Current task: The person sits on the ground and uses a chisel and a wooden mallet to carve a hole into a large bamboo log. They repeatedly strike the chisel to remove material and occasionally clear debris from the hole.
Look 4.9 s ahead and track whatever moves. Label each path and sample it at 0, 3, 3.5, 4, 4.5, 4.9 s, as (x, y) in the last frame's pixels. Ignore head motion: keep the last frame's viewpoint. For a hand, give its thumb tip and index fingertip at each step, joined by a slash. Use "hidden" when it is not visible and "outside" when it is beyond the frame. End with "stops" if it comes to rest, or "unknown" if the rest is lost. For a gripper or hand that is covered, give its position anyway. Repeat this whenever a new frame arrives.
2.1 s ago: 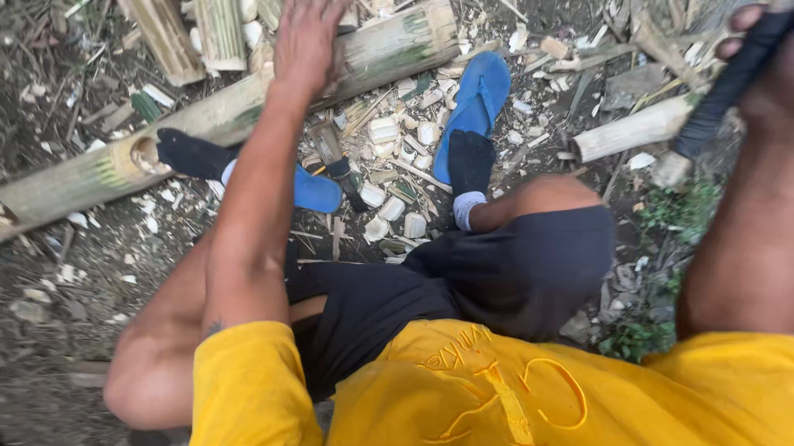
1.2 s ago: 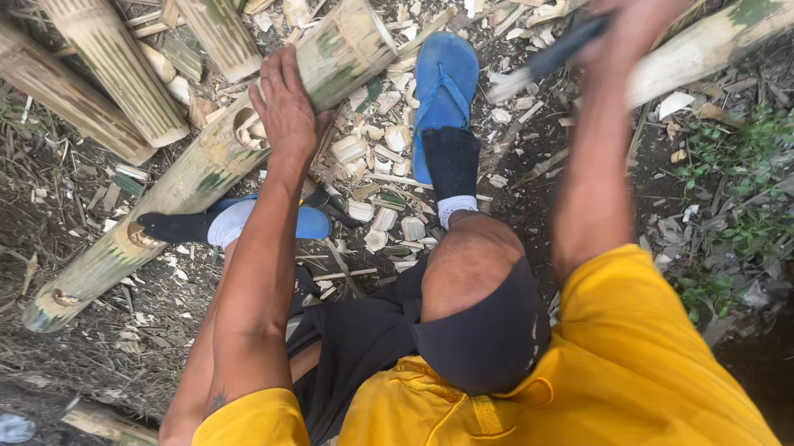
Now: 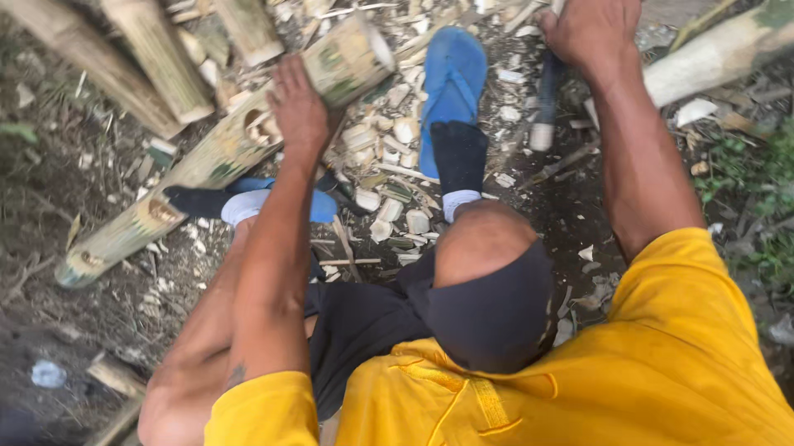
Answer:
large bamboo log with carved holes: (223, 155) hidden (325, 22) (273, 149) (148, 190) (139, 196)

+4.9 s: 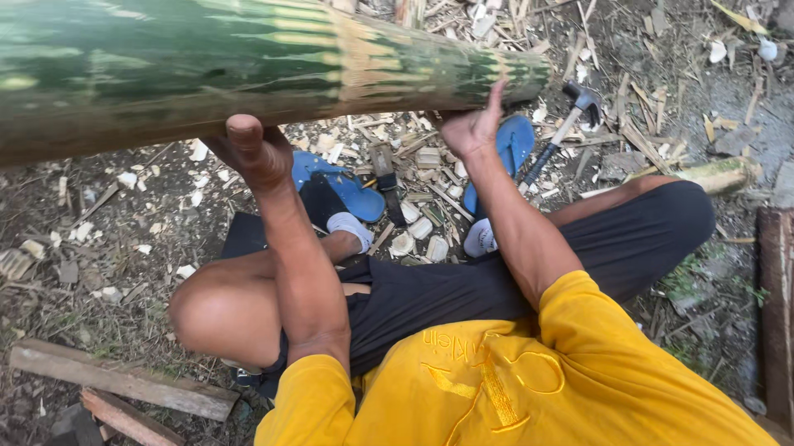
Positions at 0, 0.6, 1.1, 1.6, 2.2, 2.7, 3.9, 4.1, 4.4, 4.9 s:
large bamboo log with carved holes: (292, 62) (310, 63) (329, 76) (365, 78) (342, 81) (312, 104) (335, 123) stops
left hand: (228, 128)/(190, 84) (199, 151)/(186, 93) (257, 126)/(221, 84) (240, 149)/(229, 84) (200, 146)/(183, 87) (197, 112)/(195, 110) (360, 132)/(346, 127) (357, 136)/(342, 129) (357, 139)/(343, 132) (350, 144)/(334, 139)
right hand: (507, 80)/(458, 74) (609, 17)/(559, 18) (537, 73)/(494, 60) (652, 67)/(612, 46) (582, 105)/(532, 83) (598, 109)/(566, 85) (519, 110)/(521, 105) (475, 141)/(491, 118) (468, 139)/(481, 121) (489, 136)/(487, 131)

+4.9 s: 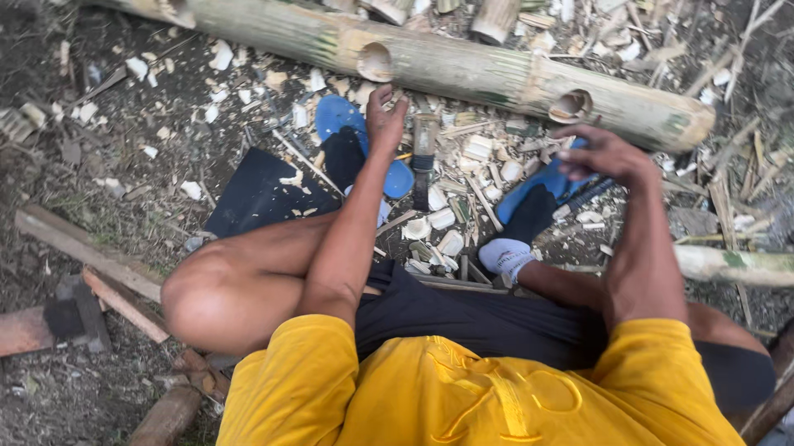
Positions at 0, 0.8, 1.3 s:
large bamboo log with carved holes: (387, 56) (364, 60) (159, 0)
left hand: (403, 103)/(387, 89) (385, 51)/(356, 50) outside
right hand: (568, 147)/(568, 137) (700, 127)/(682, 122) (469, 102)/(469, 91)

